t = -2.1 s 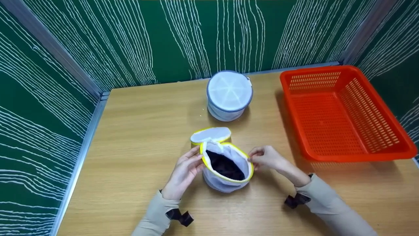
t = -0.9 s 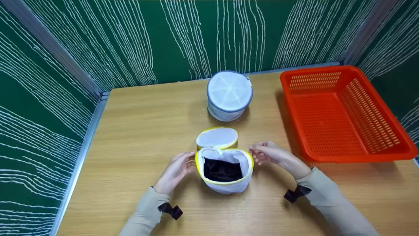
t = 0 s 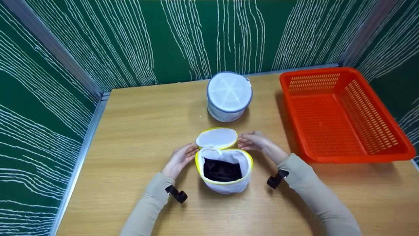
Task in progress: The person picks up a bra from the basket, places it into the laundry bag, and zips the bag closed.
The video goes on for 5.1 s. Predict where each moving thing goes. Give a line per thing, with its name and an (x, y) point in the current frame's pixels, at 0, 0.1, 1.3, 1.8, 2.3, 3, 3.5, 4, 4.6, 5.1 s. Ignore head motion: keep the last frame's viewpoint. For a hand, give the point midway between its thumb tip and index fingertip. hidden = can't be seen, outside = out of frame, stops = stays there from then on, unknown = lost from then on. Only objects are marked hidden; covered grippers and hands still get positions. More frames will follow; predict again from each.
left hand: (203, 143) (205, 143) (204, 142) (202, 137) (203, 137) (206, 144) (206, 151) (204, 150) (208, 150) (212, 152)
right hand: (247, 136) (246, 136) (244, 134) (249, 129) (252, 128) (256, 137) (257, 147) (256, 149) (256, 145) (249, 139)

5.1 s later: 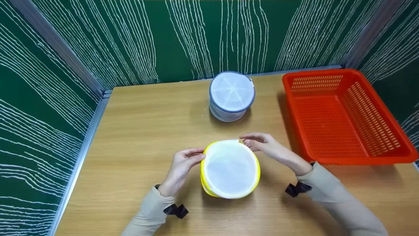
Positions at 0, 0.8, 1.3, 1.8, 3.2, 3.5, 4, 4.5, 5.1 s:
white mesh laundry bag with yellow zipper: (230, 169) (233, 175) (233, 177) (234, 182) (237, 184) (239, 182) stops
left hand: (213, 151) (221, 158) (224, 162) (225, 148) (232, 158) (228, 158) (226, 164) (231, 161) (232, 163)
right hand: (251, 139) (244, 146) (245, 148) (243, 154) (245, 157) (250, 154) (253, 156) (242, 158) (244, 160)

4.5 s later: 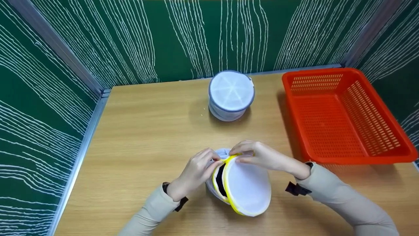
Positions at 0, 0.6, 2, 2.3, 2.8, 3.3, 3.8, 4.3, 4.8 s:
white mesh laundry bag with yellow zipper: (240, 182) (240, 183) (245, 175) (245, 175) (246, 177) (245, 179) (247, 176) (251, 168) (253, 167)
left hand: (230, 160) (231, 163) (225, 169) (228, 167) (234, 166) (235, 167) (232, 169) (233, 172) (233, 174)
right hand: (241, 157) (243, 160) (258, 149) (247, 155) (241, 161) (242, 164) (248, 157) (261, 144) (265, 140)

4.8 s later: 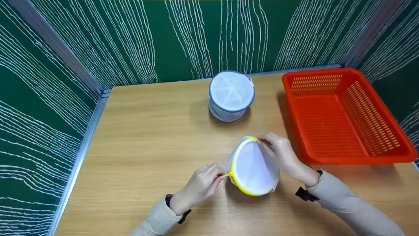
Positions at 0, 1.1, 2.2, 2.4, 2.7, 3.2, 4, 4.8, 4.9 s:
white mesh laundry bag with yellow zipper: (253, 167) (250, 171) (246, 172) (242, 172) (241, 169) (244, 162) stops
left hand: (234, 174) (233, 167) (230, 159) (229, 158) (229, 161) (229, 167) (231, 172) (228, 163) (229, 163)
right hand: (266, 140) (245, 149) (244, 151) (245, 149) (252, 143) (262, 134) (263, 134) (273, 142) (273, 143)

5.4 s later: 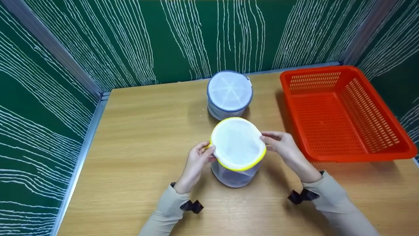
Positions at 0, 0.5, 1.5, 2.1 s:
white mesh laundry bag with yellow zipper: (237, 151) (232, 139) (231, 138) hidden
left hand: (222, 144) (219, 127) (218, 124) unknown
right hand: (268, 133) (264, 123) (263, 121) unknown

